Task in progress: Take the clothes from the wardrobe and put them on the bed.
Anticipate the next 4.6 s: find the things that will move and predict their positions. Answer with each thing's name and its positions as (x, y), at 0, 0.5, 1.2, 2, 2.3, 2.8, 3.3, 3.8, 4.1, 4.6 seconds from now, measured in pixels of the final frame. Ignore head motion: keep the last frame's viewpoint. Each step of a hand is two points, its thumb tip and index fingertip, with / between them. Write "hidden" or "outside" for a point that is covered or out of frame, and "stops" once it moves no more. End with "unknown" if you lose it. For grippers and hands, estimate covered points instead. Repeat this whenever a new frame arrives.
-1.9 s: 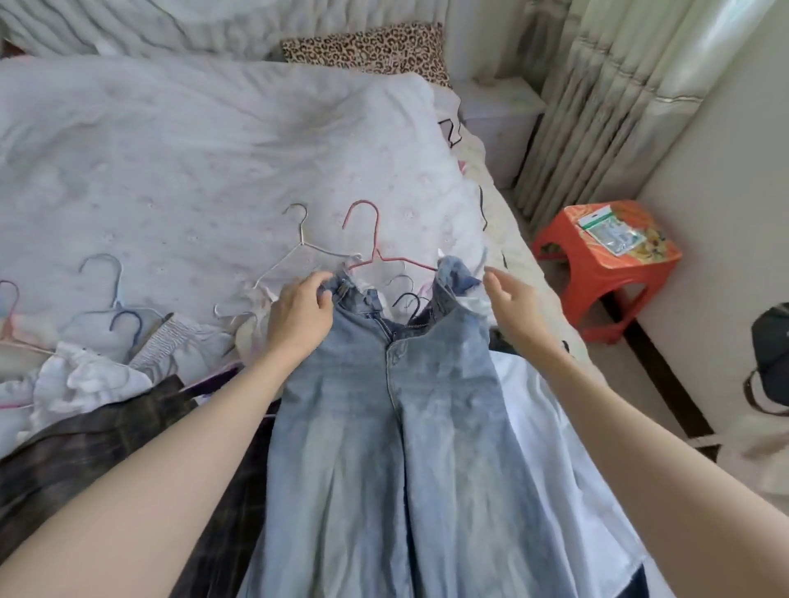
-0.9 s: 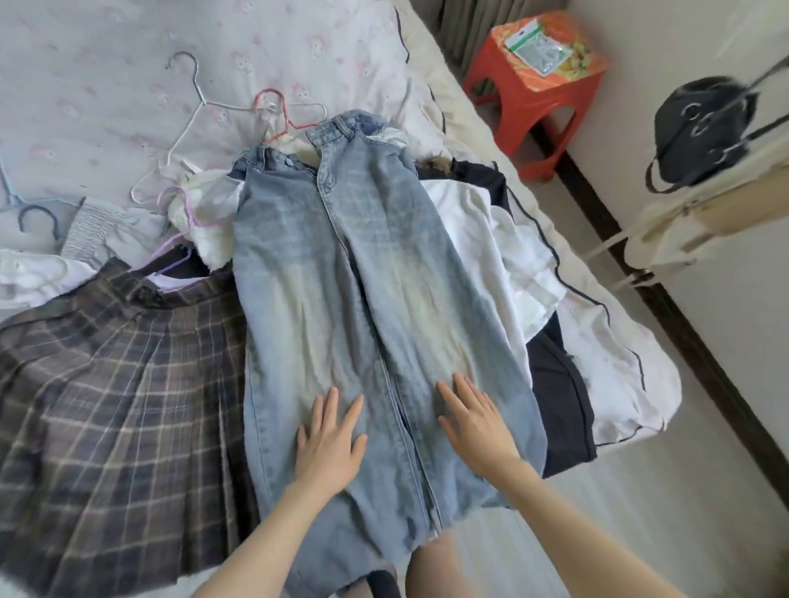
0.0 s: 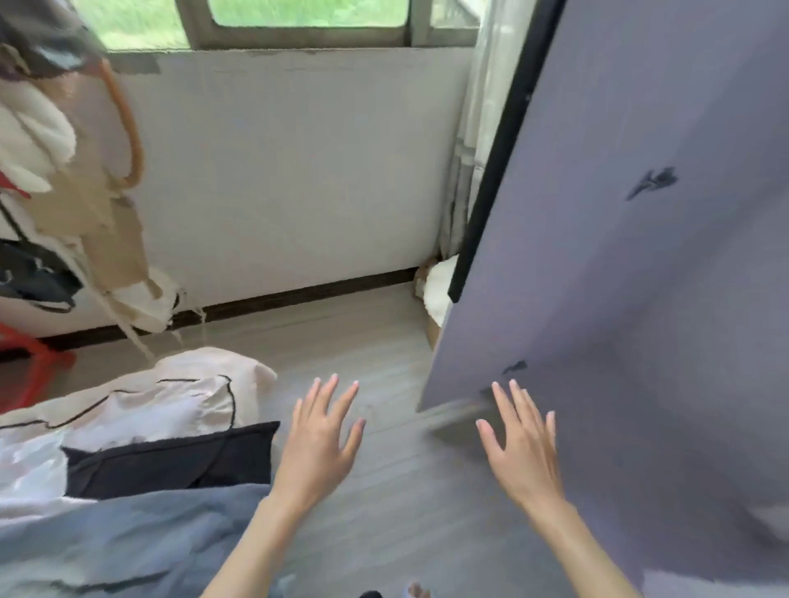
white polka-dot pants on pink hanger: hidden outside outside outside outside outside (682, 335) (561, 359) (450, 441) outside
left hand: (363, 420)/(356, 384) (700, 368)/(692, 341) outside outside outside outside (620, 222)/(605, 226) (482, 297)/(460, 307) (305, 481)/(280, 512) outside
right hand: (478, 419)/(492, 383) outside outside outside outside outside outside (643, 237)/(631, 247) (445, 284)/(445, 286) (155, 559)/(182, 519)

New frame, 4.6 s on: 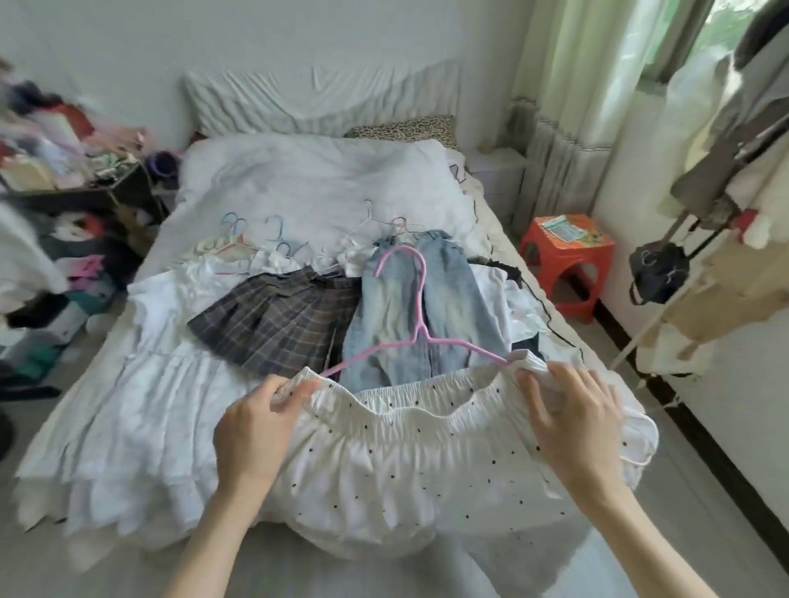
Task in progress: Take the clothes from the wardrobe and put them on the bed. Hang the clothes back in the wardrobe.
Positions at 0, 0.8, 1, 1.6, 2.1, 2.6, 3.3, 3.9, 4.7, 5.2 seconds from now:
white polka-dot pants on pink hanger: (432, 493) (148, 316) (134, 284) (217, 286) (234, 317) (237, 328) stops
left hand: (315, 387)/(290, 403) outside outside (147, 198)/(138, 204) (196, 246)/(194, 240) (219, 360)/(228, 353) (221, 279)/(240, 275) (353, 276)/(359, 270) (387, 254)/(386, 246) (391, 238)/(384, 239)
right hand: (528, 370)/(540, 385) (219, 121)/(247, 147) (195, 109)/(214, 127) (255, 192)/(269, 202) (270, 241)/(280, 236) (255, 341)/(265, 323) (281, 296)/(298, 282) (414, 288)/(427, 271) (452, 249)/(461, 239) (427, 247)/(434, 237)

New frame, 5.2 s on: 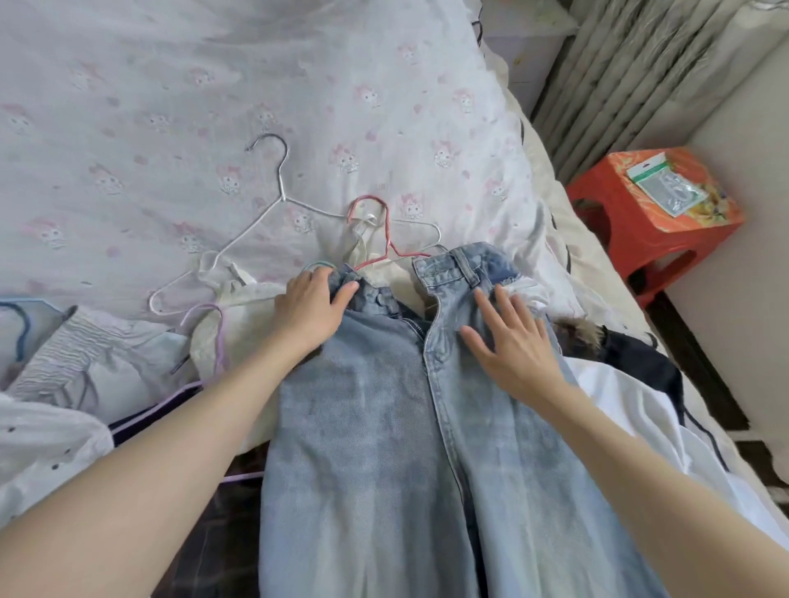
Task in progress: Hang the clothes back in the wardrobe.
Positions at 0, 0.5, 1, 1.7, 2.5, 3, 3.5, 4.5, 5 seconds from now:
blue jeans on red hanger: (456, 481) (464, 506) hidden hidden hidden hidden hidden hidden hidden
left hand: (351, 280)/(330, 268) (376, 242)/(348, 262) unknown
right hand: (461, 325)/(476, 282) (568, 253)/(601, 199) unknown

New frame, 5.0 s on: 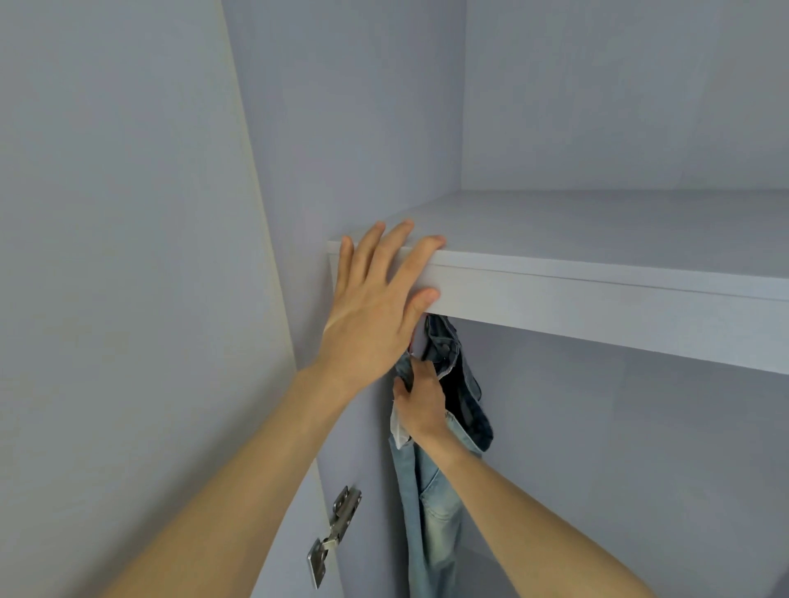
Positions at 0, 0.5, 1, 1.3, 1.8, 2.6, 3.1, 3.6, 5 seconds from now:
blue jeans on red hanger: (432, 499) (421, 505) (450, 514) stops
left hand: (431, 279)/(433, 234) (428, 284)/(429, 230) (388, 440)/(385, 379) outside unknown
right hand: (397, 377)/(404, 358) (367, 394)/(399, 355) (434, 452)/(437, 392) outside/(412, 533) unknown

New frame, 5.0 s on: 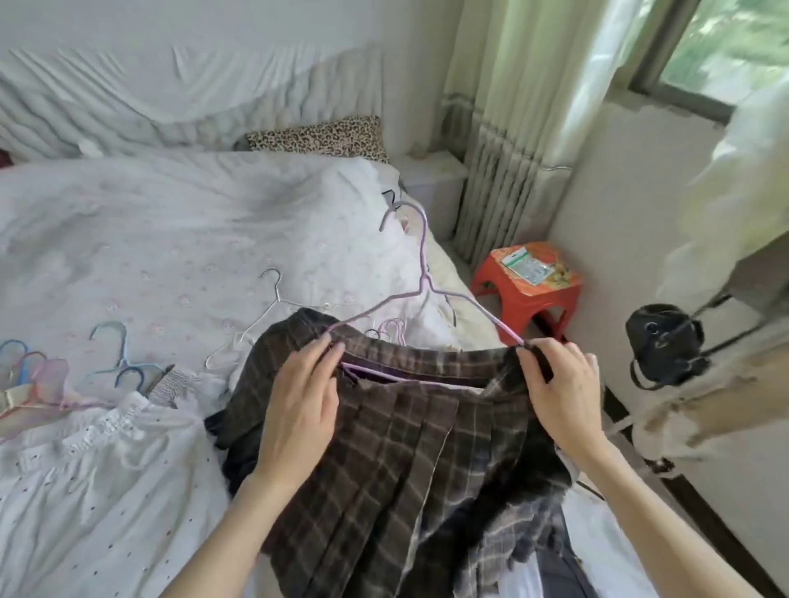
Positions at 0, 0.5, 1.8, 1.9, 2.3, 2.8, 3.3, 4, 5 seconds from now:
plaid pleated skirt on lilac hanger: (407, 469) (667, 535) hidden hidden hidden hidden hidden hidden hidden
left hand: (333, 377)/(339, 342) (522, 334)/(511, 323) unknown
right hand: (523, 347)/(524, 353) outside unknown

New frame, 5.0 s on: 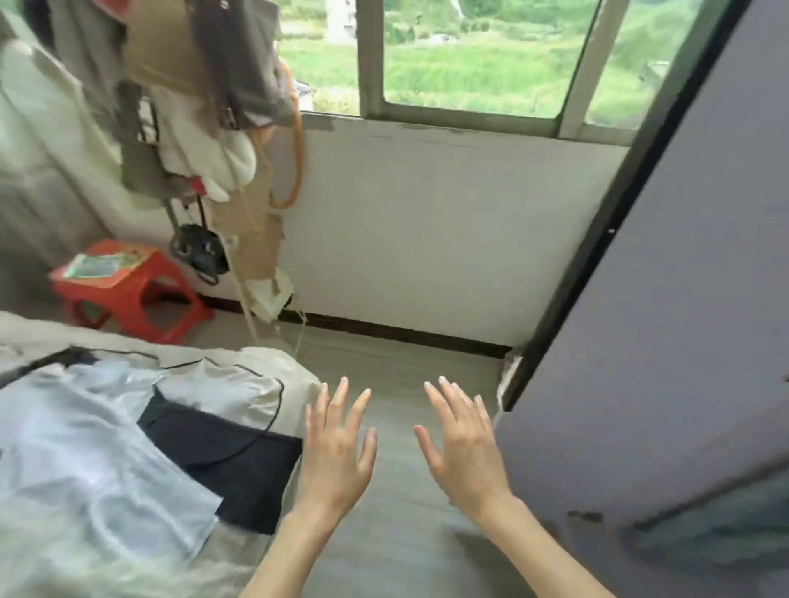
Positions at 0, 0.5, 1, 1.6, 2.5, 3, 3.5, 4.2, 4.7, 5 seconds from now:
white strappy dress on wire hanger: (86, 561) (86, 561) (86, 561) (86, 561) (32, 572) outside (51, 439) (404, 413) (567, 538) outside
left hand: (373, 430)/(366, 394) outside/(9, 520) outside outside outside outside outside (305, 168)/(299, 189) (685, 304)/(633, 307) outside
right hand: (418, 426)/(425, 394) (73, 495)/(100, 457) outside outside outside outside outside (548, 207)/(589, 281) outside unknown

